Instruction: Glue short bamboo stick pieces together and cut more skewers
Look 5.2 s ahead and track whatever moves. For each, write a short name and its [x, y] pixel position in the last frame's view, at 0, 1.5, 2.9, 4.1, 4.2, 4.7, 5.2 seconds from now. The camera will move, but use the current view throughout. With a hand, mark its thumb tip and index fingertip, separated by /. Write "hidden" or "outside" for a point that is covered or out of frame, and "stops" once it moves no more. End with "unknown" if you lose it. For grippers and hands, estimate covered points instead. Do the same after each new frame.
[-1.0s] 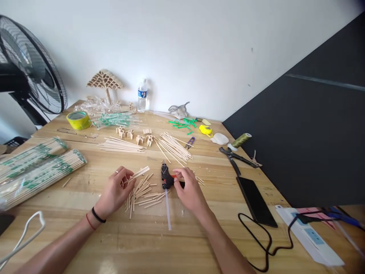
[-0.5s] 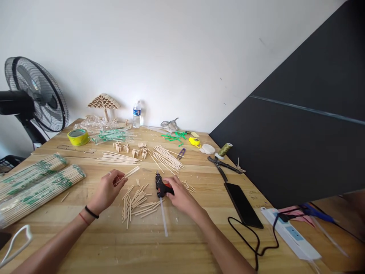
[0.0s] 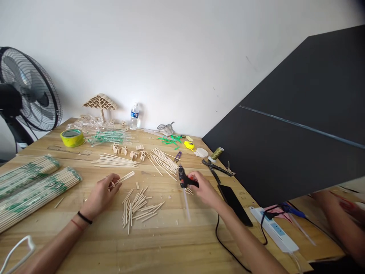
black hot glue gun: [185, 180] [194, 178] stops
glued bamboo stick bundle: [114, 185] [117, 190] [121, 194] [128, 199] [129, 200] [127, 201] [125, 207]
long bamboo skewer: hidden [156, 166] [153, 185] [164, 197] [164, 198] [162, 198] [161, 198]
left hand: [120, 182]/[118, 183] [123, 188]/[123, 191] [126, 191]/[129, 195] [135, 199]/[135, 200] [137, 200]/[139, 198] [135, 203]/[140, 205] [140, 204]/[135, 217]
right hand: [190, 186]/[187, 179] [159, 174]/[160, 170] [169, 177]/[169, 178] [146, 200]/[147, 198] [145, 201]/[146, 200] [145, 203]/[143, 198] [142, 208]/[141, 197]

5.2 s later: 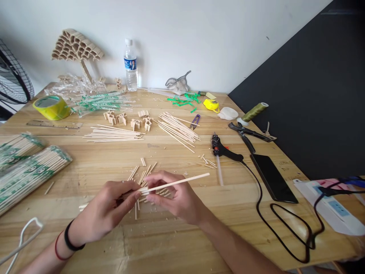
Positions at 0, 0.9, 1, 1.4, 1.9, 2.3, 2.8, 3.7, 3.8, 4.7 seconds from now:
glued bamboo stick bundle: [121, 198] [125, 194] [126, 194] [126, 195] [126, 194] [127, 196] [129, 192] [122, 186] [122, 186] [124, 190]
long bamboo skewer: [172, 183] [179, 181] [179, 181] [183, 184] [184, 184] [184, 183] [177, 168] [180, 165] [181, 165] [177, 177]
left hand: [142, 193]/[138, 207] [140, 192]/[143, 187] [139, 192]/[143, 190] [138, 194]/[145, 190] [136, 194]/[144, 190] [138, 194]/[146, 190] [136, 189]/[145, 188] [134, 182]/[139, 178] [135, 183]/[140, 178] [137, 188]/[144, 184]
right hand: [146, 198]/[143, 184] [150, 192]/[149, 187] [149, 192]/[149, 186] [148, 195]/[148, 189] [148, 196]/[149, 189] [149, 196]/[149, 189] [156, 188]/[153, 175] [175, 165]/[168, 168] [173, 165]/[167, 168] [151, 188]/[149, 176]

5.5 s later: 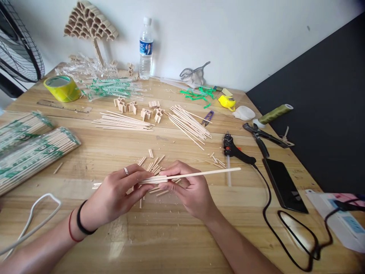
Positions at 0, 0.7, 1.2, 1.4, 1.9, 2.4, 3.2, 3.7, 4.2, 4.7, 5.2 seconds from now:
glued bamboo stick bundle: [136, 182] [134, 178] [135, 184] [135, 183] [135, 184] [134, 185] [134, 178] [134, 181] [131, 176] stops
long bamboo skewer: [195, 174] [215, 151] [178, 176] [181, 173] [183, 180] [181, 181] [188, 166] [182, 169] [205, 161] [190, 160] [172, 174]
left hand: [148, 184]/[154, 179] [144, 178]/[151, 176] [148, 185]/[156, 184] [148, 184]/[155, 180] [146, 185]/[153, 183] [148, 186]/[154, 185] [144, 176]/[152, 171] [147, 181]/[149, 181] [145, 174]/[147, 175] [146, 177]/[149, 177] [143, 178]/[147, 174]
right hand: [157, 184]/[159, 177] [209, 151]/[197, 163] [158, 187]/[158, 183] [159, 187]/[160, 183] [159, 190]/[157, 184] [159, 188]/[158, 184] [164, 177]/[161, 165] [163, 177]/[162, 177] [197, 160]/[177, 169] [174, 170]/[166, 170] [160, 181]/[159, 181]

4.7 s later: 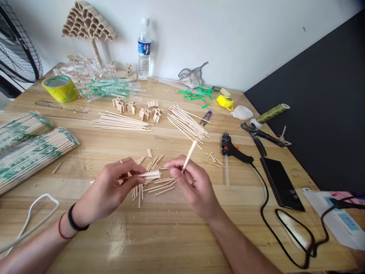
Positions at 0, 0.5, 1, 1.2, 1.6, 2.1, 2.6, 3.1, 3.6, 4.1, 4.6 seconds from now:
glued bamboo stick bundle: [130, 177] [132, 176] [132, 179] [132, 180] [131, 180] [130, 184] stops
long bamboo skewer: [188, 159] [170, 173] [167, 176] [165, 177] [164, 177] [163, 178] [162, 179] [162, 182] [161, 184] stops
left hand: [144, 177]/[147, 176] [142, 177]/[146, 174] [143, 179]/[151, 176] [142, 180]/[150, 179] [143, 181]/[151, 180] [143, 183]/[153, 182] [143, 184]/[152, 179] [142, 184]/[152, 178] [141, 185]/[151, 178] stops
right hand: [172, 169]/[165, 170] [158, 181]/[158, 180] [158, 181]/[156, 182] [157, 183]/[156, 183] [157, 183]/[155, 184] [157, 184]/[155, 185] [156, 185]/[154, 185] stops

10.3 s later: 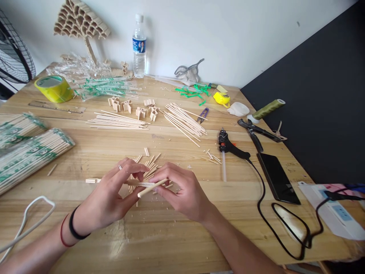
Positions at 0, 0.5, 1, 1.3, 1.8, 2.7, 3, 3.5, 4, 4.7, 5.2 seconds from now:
glued bamboo stick bundle: [127, 183] [126, 183] [126, 182] [126, 182] [127, 183] [127, 184] [126, 189] [125, 193] [125, 193] [124, 194] [122, 195]
left hand: [140, 184]/[149, 173] [142, 183]/[148, 172] [141, 183]/[149, 174] [139, 184]/[149, 173] [136, 185]/[149, 174] [138, 185]/[151, 174] [139, 186]/[149, 176] [139, 188]/[151, 180] [137, 188]/[152, 176] [137, 189]/[152, 177] [143, 189]/[149, 172]

